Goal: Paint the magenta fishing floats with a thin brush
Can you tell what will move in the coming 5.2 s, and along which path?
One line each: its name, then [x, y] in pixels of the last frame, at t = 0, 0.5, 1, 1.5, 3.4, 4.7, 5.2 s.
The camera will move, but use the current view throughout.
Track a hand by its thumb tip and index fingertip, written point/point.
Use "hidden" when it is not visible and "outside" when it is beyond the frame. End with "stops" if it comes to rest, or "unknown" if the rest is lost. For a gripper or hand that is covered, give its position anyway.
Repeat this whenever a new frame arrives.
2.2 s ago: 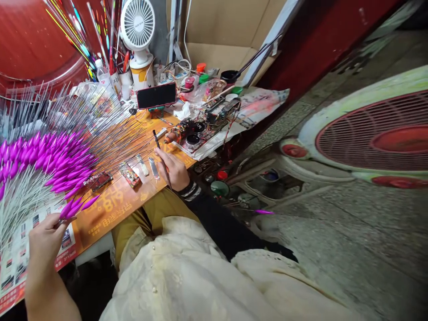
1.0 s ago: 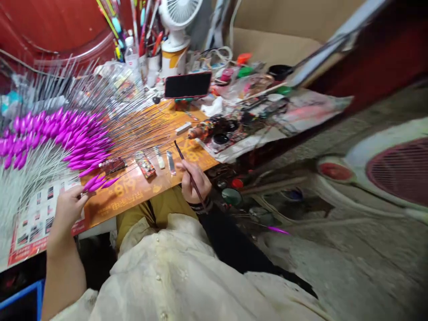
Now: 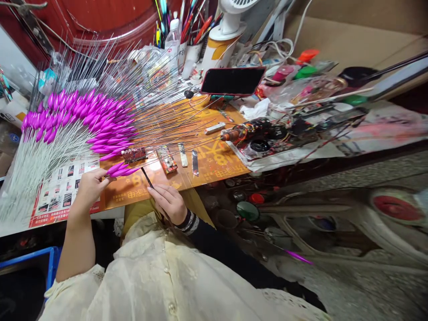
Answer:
thin black paintbrush: [155, 192] [156, 191] [157, 191] [156, 191] [169, 218] [197, 183] [204, 184]
bunch of magenta fishing floats: [121, 170] [121, 169] [122, 169] [121, 169] outside hidden hidden
left hand: [113, 177]/[115, 177] [112, 176]/[114, 177] [112, 176]/[114, 176] [112, 176]/[113, 177] outside [87, 132]/[89, 130] [87, 115]/[93, 111]
right hand: [157, 197]/[148, 188] [156, 196]/[149, 187] [156, 196]/[151, 186] [156, 196]/[150, 187] [160, 208]/[152, 208] [199, 188]/[191, 177] [207, 193]/[198, 180]

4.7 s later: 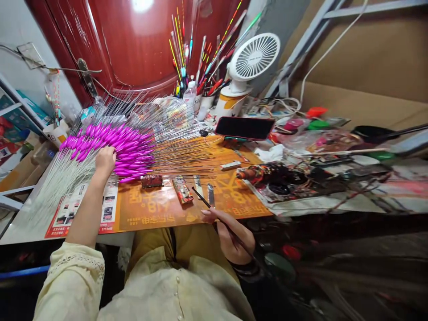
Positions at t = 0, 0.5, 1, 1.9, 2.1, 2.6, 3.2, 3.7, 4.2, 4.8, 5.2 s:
thin black paintbrush: [217, 217] [224, 219] [227, 223] [236, 219] [242, 221] [234, 204] [231, 184] [232, 186] [176, 218] [172, 219] [172, 219]
bunch of magenta fishing floats: hidden [142, 127] hidden hidden hidden [143, 191] [143, 190] [145, 191] [147, 195] stops
left hand: [115, 154]/[116, 153] [123, 143]/[127, 140] [114, 169]/[117, 169] [117, 168]/[116, 167] [122, 172]/[124, 166] [135, 195]/[136, 192] [134, 194]/[138, 189] [136, 195]/[139, 191] [138, 198]/[140, 197] stops
right hand: [218, 222]/[211, 210] [228, 230]/[218, 215] [228, 229]/[218, 216] [235, 227]/[230, 213] [242, 233]/[237, 218] [231, 211]/[228, 197] [225, 188]/[229, 170] [226, 188]/[232, 170] [178, 228]/[172, 216] [173, 226]/[165, 214] [173, 225]/[165, 213]

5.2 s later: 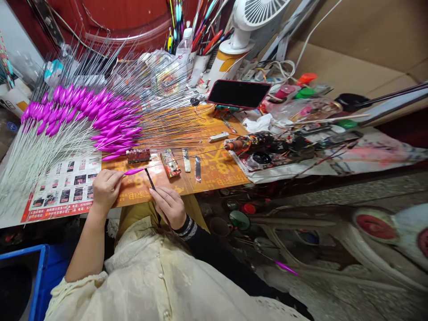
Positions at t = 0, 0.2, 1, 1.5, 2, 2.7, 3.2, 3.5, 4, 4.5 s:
thin black paintbrush: [158, 193] [158, 193] [161, 198] [163, 197] [210, 186] [217, 156] [218, 177] [160, 194] stops
bunch of magenta fishing floats: [133, 172] [133, 172] [118, 155] [117, 161] [115, 167] [119, 167] [127, 169] stops
left hand: [123, 176]/[125, 175] [123, 176]/[125, 174] [111, 157]/[112, 155] [109, 137]/[110, 136] [105, 170]/[106, 170] [108, 171]/[109, 170] [116, 172]/[116, 174] stops
right hand: [159, 199]/[151, 189] [159, 199]/[151, 189] [161, 204]/[156, 195] [164, 205]/[160, 194] [204, 192]/[203, 181] [209, 160]/[219, 140] [207, 179]/[211, 162] [162, 202]/[156, 192] [159, 199]/[152, 190] [159, 199]/[152, 189]

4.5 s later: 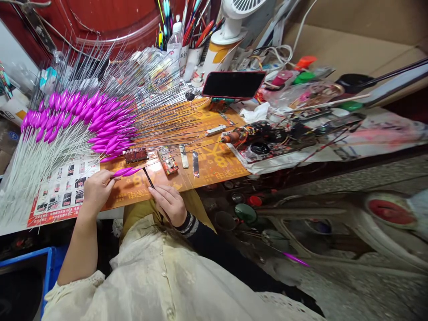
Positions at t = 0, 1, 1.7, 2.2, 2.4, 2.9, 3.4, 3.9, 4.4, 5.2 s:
thin black paintbrush: [156, 191] [160, 198] [167, 195] [207, 192] [215, 177] [215, 150] [219, 157] [157, 192] stops
bunch of magenta fishing floats: [126, 171] hidden hidden [113, 164] [114, 166] [115, 163] [119, 165] [124, 167] stops
left hand: [114, 176]/[116, 177] [88, 154]/[91, 153] [94, 159]/[95, 161] [107, 170]/[105, 171] stops
right hand: [158, 197]/[150, 188] [160, 202]/[153, 194] [168, 202]/[161, 192] [203, 199]/[200, 189] [209, 181]/[206, 169] [209, 154]/[214, 134] [214, 161]/[216, 143] [158, 199]/[150, 190] stops

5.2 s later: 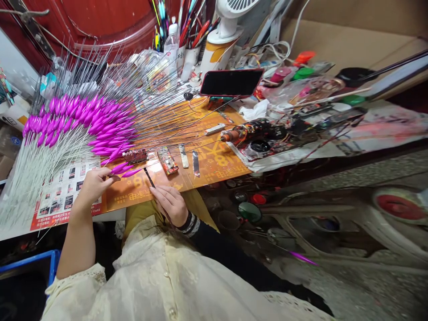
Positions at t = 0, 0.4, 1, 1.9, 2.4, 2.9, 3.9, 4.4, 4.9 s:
thin black paintbrush: [157, 192] [159, 193] [159, 194] [218, 153] [215, 149] [222, 156] [156, 192] stops
bunch of magenta fishing floats: [124, 169] [122, 166] [111, 155] [110, 170] [112, 166] [120, 166] [124, 169] stops
left hand: [117, 176]/[112, 184] [115, 176]/[114, 181] [103, 166]/[104, 166] [103, 177]/[103, 177] [106, 173]/[106, 172] [113, 173]/[112, 176] [116, 178]/[115, 182] stops
right hand: [158, 197]/[152, 188] [159, 201]/[153, 191] [160, 202]/[153, 192] [213, 155]/[213, 138] [210, 153]/[213, 132] [218, 159]/[220, 140] [159, 199]/[149, 190] stops

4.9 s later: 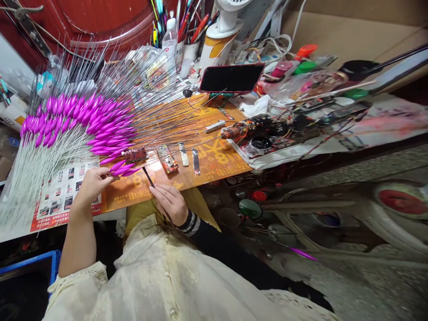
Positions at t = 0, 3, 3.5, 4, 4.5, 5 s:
thin black paintbrush: [156, 191] [165, 213] [168, 204] [191, 196] [195, 197] [206, 191]
bunch of magenta fishing floats: [123, 169] outside hidden hidden hidden hidden
single magenta fishing float: hidden hidden hidden hidden [143, 120] [107, 160]
left hand: [116, 177]/[116, 179] outside [74, 149]/[76, 149] [75, 123]/[80, 122] [104, 141]/[108, 139] [94, 145]/[97, 144]
right hand: [158, 198]/[150, 188] [161, 209]/[153, 206] [167, 204]/[159, 199] [191, 202]/[184, 192] [195, 203]/[189, 192] [203, 199]/[200, 187]

